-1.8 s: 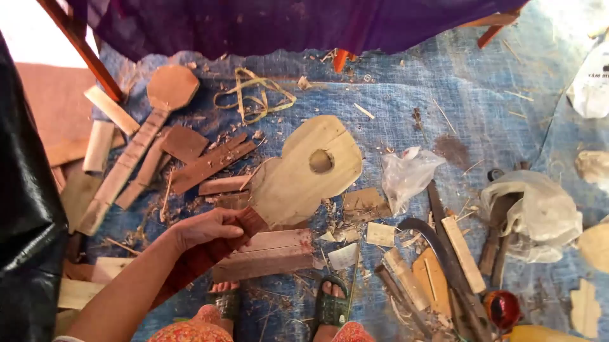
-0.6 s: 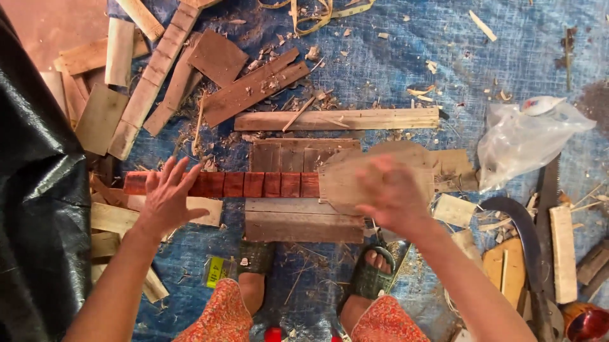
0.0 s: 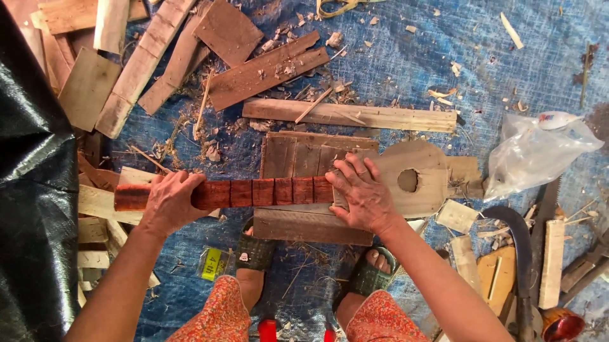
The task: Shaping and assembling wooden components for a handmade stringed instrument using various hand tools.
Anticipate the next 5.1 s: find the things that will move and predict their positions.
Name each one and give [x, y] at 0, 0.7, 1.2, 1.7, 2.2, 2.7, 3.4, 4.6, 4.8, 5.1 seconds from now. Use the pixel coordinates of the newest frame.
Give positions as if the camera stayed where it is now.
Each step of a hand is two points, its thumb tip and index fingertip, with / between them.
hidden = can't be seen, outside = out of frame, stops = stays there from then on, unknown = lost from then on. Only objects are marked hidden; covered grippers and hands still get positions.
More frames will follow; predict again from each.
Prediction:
small wooden guitar with red neck: [324, 190] [326, 189] [317, 182] [322, 186] [312, 183] [306, 186] [306, 201] [296, 174] [292, 172] [290, 177]
left hand: [210, 208]/[205, 177] [204, 223]/[186, 169] [103, 181]/[119, 178] [97, 180]/[99, 168] [94, 193]/[82, 183] [295, 192]/[302, 155] [332, 207]/[330, 185] [214, 168]/[223, 169] [206, 164]/[217, 162] [197, 179]/[211, 176]
right hand: [331, 208]/[327, 172] [377, 189]/[380, 163] [438, 186]/[434, 175] [437, 197]/[433, 184] [434, 201]/[429, 183] [423, 215]/[428, 189] [422, 222]/[422, 200] [411, 225]/[391, 212] [392, 229]/[383, 217] [370, 251]/[365, 232]

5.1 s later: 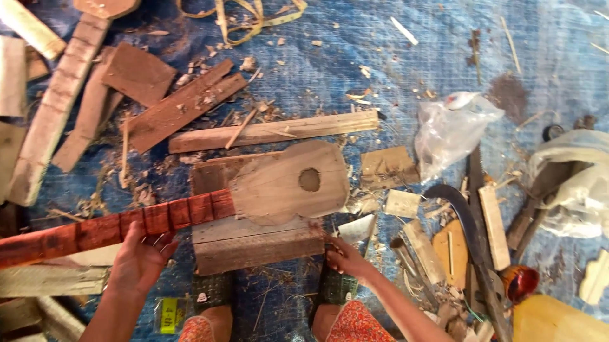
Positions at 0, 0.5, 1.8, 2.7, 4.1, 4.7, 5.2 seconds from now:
small wooden guitar with red neck: [234, 201] [245, 210] [245, 210] [245, 210] [245, 210] [245, 210] [238, 212]
short thin wooden stick: [242, 128] [242, 128] [242, 128] [248, 129] [320, 185] [333, 192] [330, 193]
left hand: [135, 226]/[152, 220] [209, 300]/[215, 303] [221, 304]/[224, 306] [234, 146]/[222, 142] [311, 176]/[312, 181] [335, 163]/[343, 158] [279, 155]/[287, 144]
right hand: [328, 253]/[322, 237] [342, 268]/[328, 256] [338, 254]/[338, 241] [364, 259]/[358, 245] [366, 210]/[366, 194] [348, 214]/[346, 206] [326, 218]/[327, 188]

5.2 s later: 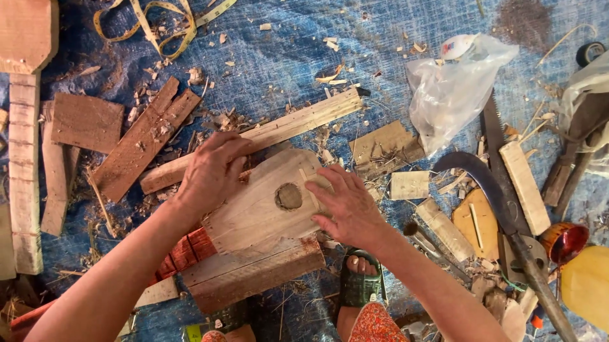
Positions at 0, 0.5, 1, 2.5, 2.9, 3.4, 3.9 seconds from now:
small wooden guitar with red neck: [211, 237] [209, 242] [210, 244] [215, 242] [219, 258] stops
short thin wooden stick: [309, 189] [305, 191] [303, 192] [293, 202] stops
left hand: [245, 160]/[251, 144] [204, 235]/[205, 212] [218, 266]/[203, 214] [218, 265]/[206, 218] [220, 276]/[209, 235] [217, 282]/[201, 229] [218, 276]/[209, 228]
right hand: [313, 215]/[306, 183] [309, 212]/[304, 178] [309, 215]/[305, 179] [326, 201]/[327, 168] [327, 210]/[327, 177] [321, 214]/[314, 184] [310, 215]/[301, 182]

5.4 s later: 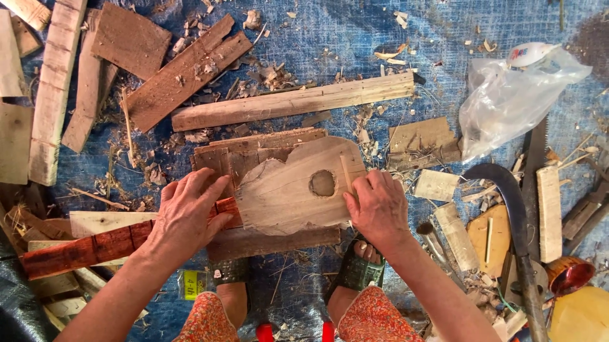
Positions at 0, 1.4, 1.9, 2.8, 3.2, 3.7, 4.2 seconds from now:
small wooden guitar with red neck: [239, 211] [235, 204] [240, 189] stops
short thin wooden stick: [347, 176] [344, 168] [343, 160] [364, 165] [371, 168] stops
longer thin pale wooden stick: hidden hidden hidden [265, 111] [301, 189] [354, 162] [351, 158]
left hand: [232, 215]/[228, 178] [228, 220]/[228, 180] [241, 101]/[241, 95] [242, 122]/[251, 120] [276, 195]/[286, 189] [325, 144]/[333, 123] [317, 152]/[320, 141]
right hand: [345, 194]/[357, 192] [342, 190]/[344, 151] [365, 176]/[362, 147] [351, 177]/[351, 171] [368, 189]/[367, 183] [358, 194]/[360, 171] [352, 189]/[357, 168]

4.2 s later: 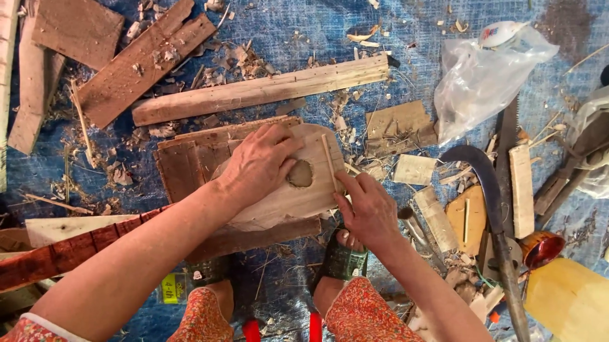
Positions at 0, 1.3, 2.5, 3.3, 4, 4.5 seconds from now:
small wooden guitar with red neck: [221, 195] [212, 208] [215, 206] [184, 180] [184, 182] [164, 171]
longer thin pale wooden stick: [330, 164] [327, 167] [331, 165] [331, 165] [305, 148] [291, 143]
left hand: [294, 161]/[297, 149] [210, 225]/[209, 205] [202, 233]/[189, 193] [172, 202]/[159, 164] [229, 209]/[228, 174] [218, 236]/[221, 230]
right hand: [333, 196]/[337, 174] [329, 201]/[323, 158] [346, 176]/[350, 145] [321, 160]/[325, 126] [306, 181]/[304, 144] [350, 202]/[340, 184]

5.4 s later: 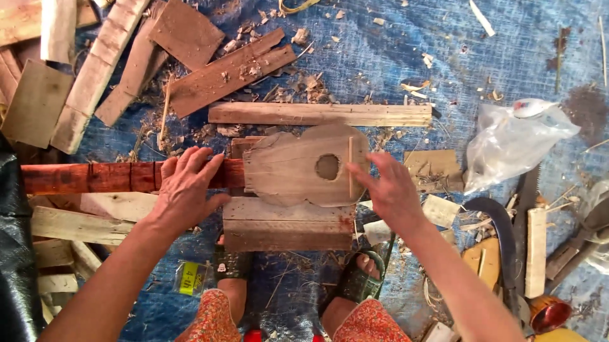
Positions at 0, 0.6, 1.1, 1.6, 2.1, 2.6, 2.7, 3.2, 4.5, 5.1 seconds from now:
longer thin pale wooden stick: [351, 167] [277, 208] [238, 190] [234, 184] [238, 192] [240, 196] [245, 193] [254, 212] [231, 176] [234, 172]
left hand: [228, 198]/[221, 156] [279, 229]/[287, 217] [240, 183]/[235, 160] [241, 178]/[236, 152] [243, 180]/[240, 157] [244, 182]/[240, 167] [238, 184]/[236, 174] [247, 219]/[248, 210] [240, 181]/[229, 154] [238, 177]/[236, 162]
right hand: [369, 176]/[346, 166] [293, 219]/[294, 217] [303, 265]/[288, 252] [322, 270]/[309, 257] [315, 262]/[301, 248] [279, 218]/[270, 204] [278, 223]/[265, 207] [266, 207]/[263, 204] [274, 222]/[262, 216] [273, 222]/[267, 216]

